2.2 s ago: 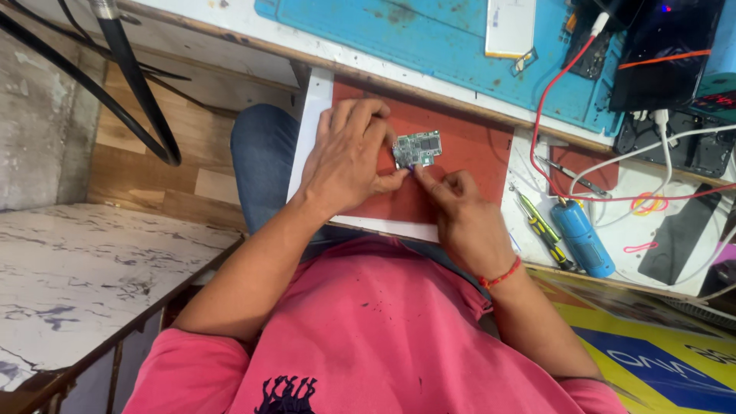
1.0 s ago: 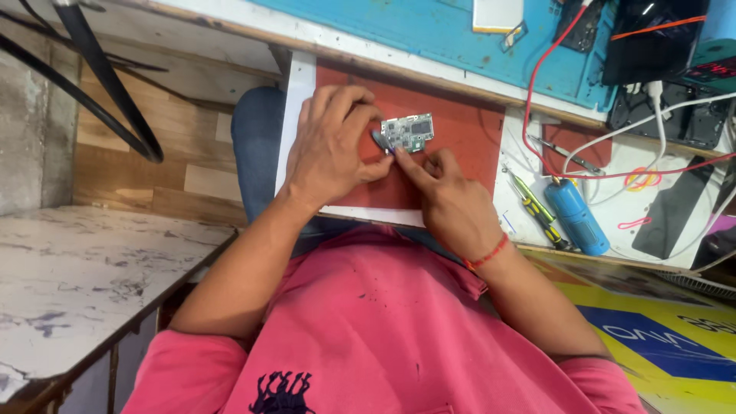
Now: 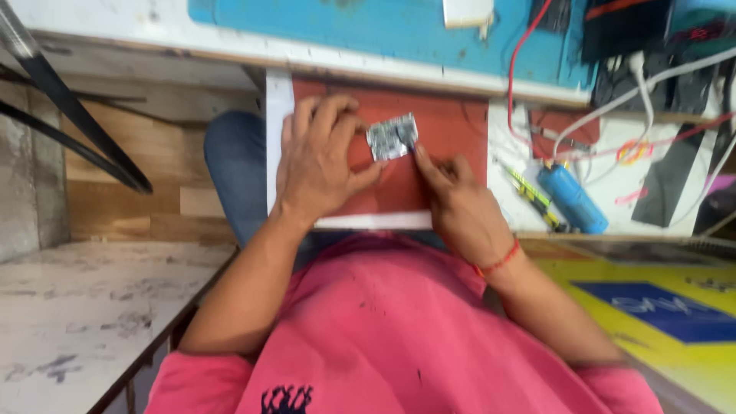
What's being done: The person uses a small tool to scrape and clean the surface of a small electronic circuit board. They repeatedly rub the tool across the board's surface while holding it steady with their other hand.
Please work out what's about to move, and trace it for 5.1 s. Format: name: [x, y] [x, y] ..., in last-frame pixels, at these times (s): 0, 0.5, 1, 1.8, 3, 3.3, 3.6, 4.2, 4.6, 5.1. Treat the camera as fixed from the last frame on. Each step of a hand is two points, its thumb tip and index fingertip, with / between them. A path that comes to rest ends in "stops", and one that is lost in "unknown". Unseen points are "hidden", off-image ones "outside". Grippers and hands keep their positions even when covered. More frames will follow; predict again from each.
purple toothbrush: [412, 146] [412, 152] [409, 150] [411, 145] [399, 156] [413, 131] [412, 124] [388, 155] [405, 127] [400, 131]

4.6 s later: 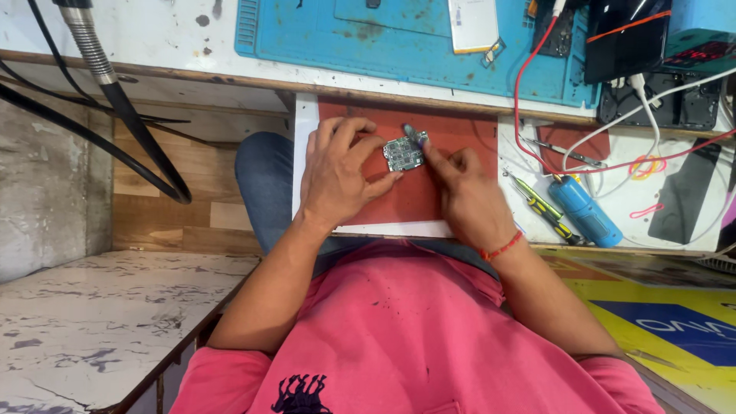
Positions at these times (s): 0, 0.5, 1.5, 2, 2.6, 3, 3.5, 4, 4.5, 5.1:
purple toothbrush: [421, 143] [416, 147] [403, 143] [431, 140] [424, 165] [411, 175] [377, 323] [369, 331] [416, 165] [412, 149]
right hand: [443, 191]/[420, 155] [439, 191]/[420, 156] [437, 189]/[414, 155] [453, 192]/[429, 156] [452, 201]/[427, 166] [442, 204]/[417, 170] [413, 320]/[378, 314] [406, 339]/[365, 330] [438, 200]/[416, 162] [434, 189]/[412, 156]

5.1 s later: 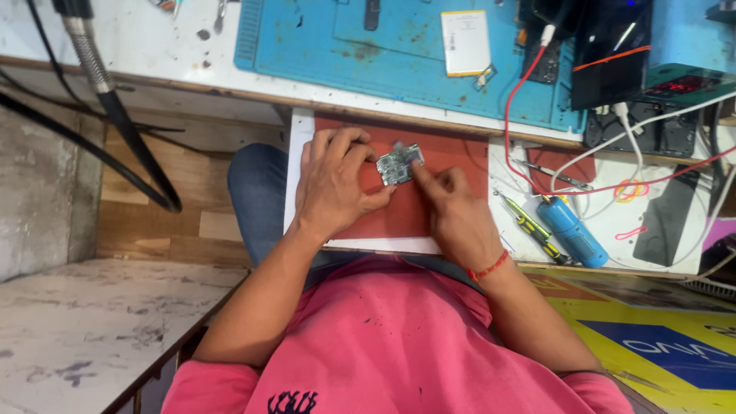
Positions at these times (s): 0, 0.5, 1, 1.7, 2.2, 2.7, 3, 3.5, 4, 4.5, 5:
purple toothbrush: [411, 162] [368, 227] [398, 182] [413, 177] [404, 172] [435, 188] [410, 176] [368, 260] [391, 182] [419, 154] [414, 162]
right hand: [431, 202]/[410, 169] [413, 269]/[386, 247] [423, 223]/[400, 188] [442, 208]/[419, 172] [432, 212]/[411, 181] [437, 210]/[428, 183] [431, 209]/[412, 176] [407, 280]/[380, 258] [428, 220]/[399, 184] [441, 202]/[417, 164] [436, 210]/[412, 178]

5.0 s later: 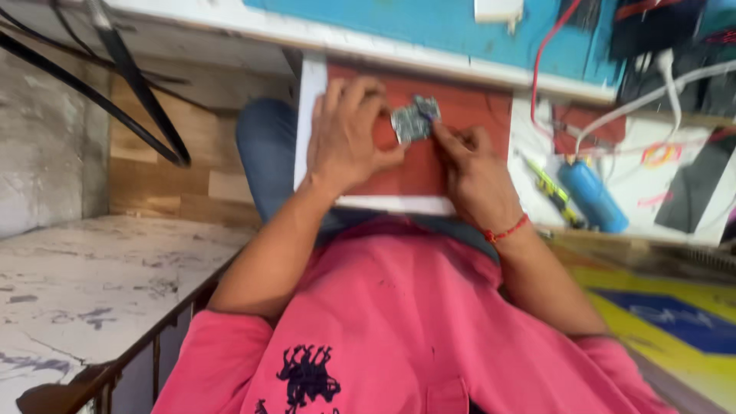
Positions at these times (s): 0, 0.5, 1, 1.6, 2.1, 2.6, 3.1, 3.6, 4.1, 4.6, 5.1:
purple toothbrush: [431, 118] [409, 131] [415, 135] [408, 136] [409, 138] [427, 119] [408, 137] [367, 160] [406, 145] [406, 133] [394, 155]
left hand: [402, 150]/[386, 117] [398, 141]/[385, 97] [396, 147]/[383, 110] [387, 150]/[371, 116] [390, 148]/[373, 112] [391, 152]/[377, 120] [392, 147]/[380, 113] [397, 145]/[384, 107] [393, 148]/[380, 114] [394, 143]/[378, 106] [392, 151]/[381, 111]
right hand: [451, 172]/[428, 136] [445, 160]/[419, 126] [447, 171]/[422, 136] [442, 167]/[418, 135] [433, 165]/[417, 137] [448, 171]/[424, 132] [427, 172]/[413, 140] [413, 204]/[380, 177] [436, 176]/[415, 141] [425, 169]/[412, 139] [431, 189]/[405, 156]

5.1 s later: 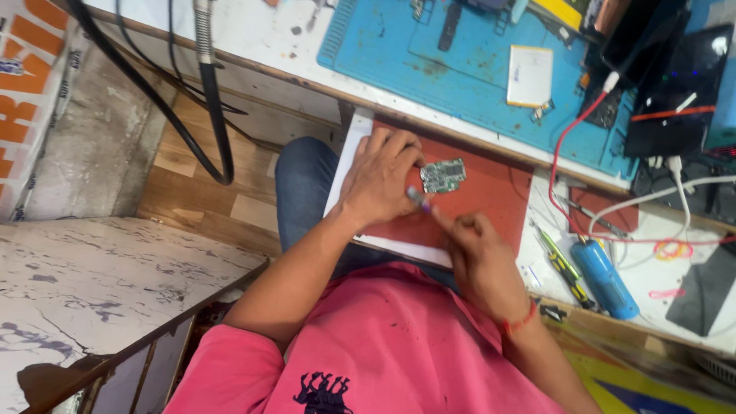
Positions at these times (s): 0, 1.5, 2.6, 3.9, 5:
purple toothbrush: [427, 207] [446, 205] [472, 189] [437, 185] [457, 179]
right hand: [456, 244]/[437, 210] [461, 245]/[446, 213] [478, 218]/[477, 187] [464, 223]/[449, 190] [470, 218]/[457, 184]

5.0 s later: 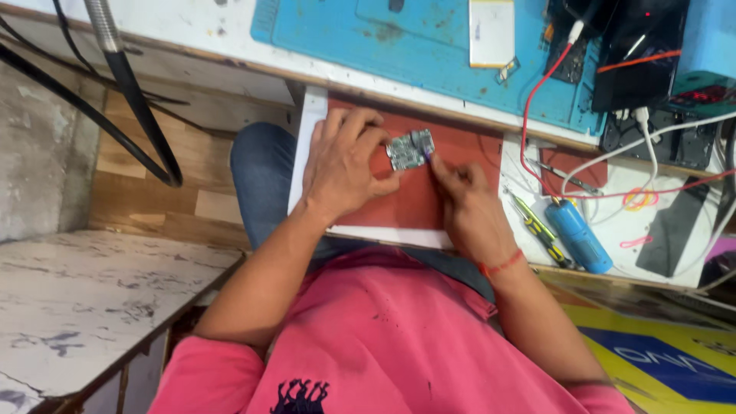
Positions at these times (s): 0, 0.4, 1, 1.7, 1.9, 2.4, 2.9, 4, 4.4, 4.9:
purple toothbrush: [428, 152] [408, 177] [430, 147] [414, 165] [414, 173] [416, 177] [425, 169] [432, 152] [440, 143] [428, 171]
right hand: [446, 191]/[428, 158] [452, 202]/[425, 169] [451, 198]/[428, 164] [441, 201]/[417, 164] [441, 199]/[417, 162] [459, 201]/[435, 166] [456, 197]/[433, 158] [460, 204]/[433, 164] stops

